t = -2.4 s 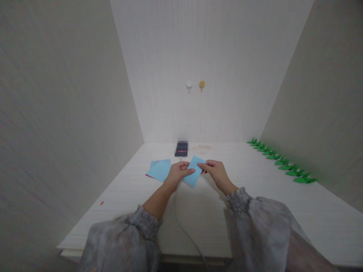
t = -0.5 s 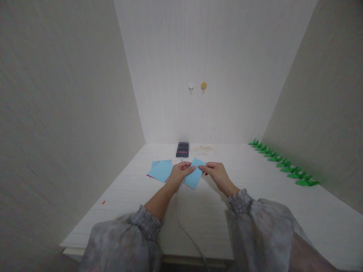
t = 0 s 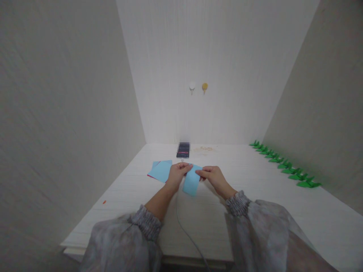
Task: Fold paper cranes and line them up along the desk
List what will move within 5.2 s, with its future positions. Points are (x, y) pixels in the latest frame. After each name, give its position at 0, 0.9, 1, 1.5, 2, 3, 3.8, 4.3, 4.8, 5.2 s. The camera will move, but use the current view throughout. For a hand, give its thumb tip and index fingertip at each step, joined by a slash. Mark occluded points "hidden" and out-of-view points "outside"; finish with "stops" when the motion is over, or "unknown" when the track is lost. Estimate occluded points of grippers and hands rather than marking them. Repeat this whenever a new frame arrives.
light blue folded origami paper: (192, 180) (198, 173) (198, 178) (202, 184) (203, 186) (201, 187) stops
left hand: (193, 165)/(192, 168) (194, 176)/(192, 176) (195, 179)/(193, 180) (195, 183)/(195, 181) (197, 186)/(201, 184) (197, 185)/(200, 184) (201, 188)/(203, 182) (194, 186)/(190, 186) (192, 186)/(188, 185) (192, 187)/(193, 182)
right hand: (197, 171)/(199, 178) (204, 166)/(204, 170) (203, 168)/(202, 170) (205, 177)/(205, 179) (206, 178)/(208, 180) (207, 185)/(202, 181) (205, 186)/(201, 180) (209, 180)/(205, 179) (206, 183)/(207, 175) (206, 184)/(206, 179)

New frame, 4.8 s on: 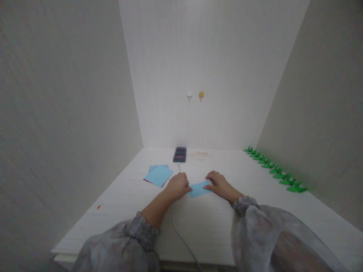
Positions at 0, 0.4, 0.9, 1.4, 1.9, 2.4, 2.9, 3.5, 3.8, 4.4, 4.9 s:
light blue folded origami paper: (200, 189) (199, 190) (195, 170) (198, 174) (198, 174) (198, 174) (203, 180) (202, 176) (200, 178) stops
left hand: (192, 190)/(188, 189) (192, 191)/(193, 186) (194, 169)/(195, 172) (195, 172)/(194, 170) (193, 169)/(196, 173) (196, 174)/(194, 175) (201, 182)/(200, 180) (199, 177)/(196, 176) stops
right hand: (205, 187)/(205, 179) (205, 188)/(205, 183) (199, 172)/(197, 172) (202, 173)/(200, 171) (205, 173)/(201, 171) (207, 170)/(199, 172) (203, 172)/(201, 175) (203, 173)/(202, 173) (202, 174)/(201, 173) (202, 174)/(200, 176) (202, 174)/(201, 176)

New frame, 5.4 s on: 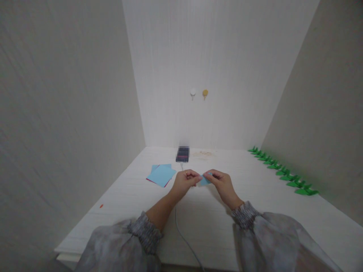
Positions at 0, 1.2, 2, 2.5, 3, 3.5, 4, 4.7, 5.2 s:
light blue folded origami paper: (204, 181) (202, 175) (200, 180) (200, 181) (201, 182) (205, 183) (201, 185) (198, 179) (197, 178)
left hand: (202, 178)/(200, 178) (198, 176)/(199, 178) (196, 177)/(198, 179) (197, 177)/(197, 178) (198, 176)/(196, 178) (201, 178)/(199, 179) (201, 178)/(198, 178) (196, 173)/(194, 174) (194, 173)/(192, 174)

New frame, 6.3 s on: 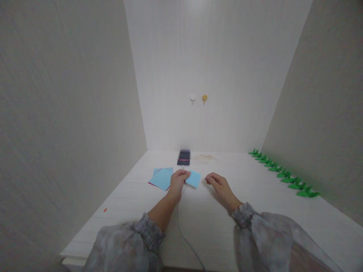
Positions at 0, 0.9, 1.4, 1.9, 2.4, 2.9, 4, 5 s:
light blue folded origami paper: (193, 179) (203, 185) (196, 188) (201, 186) (199, 189) (199, 190) (197, 192) (198, 193)
left hand: (190, 172)/(188, 175) (199, 177)/(201, 175) (195, 177)/(198, 179) (199, 178)/(199, 181) (198, 181)/(196, 187) (197, 182)/(196, 185) (200, 181)/(198, 183) (201, 183)/(200, 184)
right hand: (208, 177)/(206, 181) (207, 179)/(208, 184) (204, 180)/(202, 174) (206, 180)/(203, 181) (205, 184)/(200, 180) (205, 185)/(200, 183) (203, 182)/(201, 186) (203, 183)/(201, 187)

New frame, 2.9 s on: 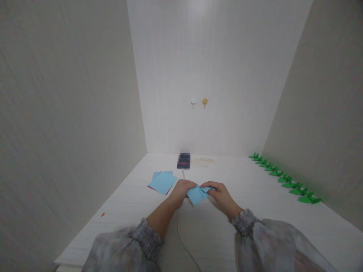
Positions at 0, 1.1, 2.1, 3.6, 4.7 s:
right hand: (205, 189)/(200, 188) (203, 187)/(201, 191) (203, 188)/(201, 192) (206, 184)/(204, 187) (213, 180)/(207, 180)

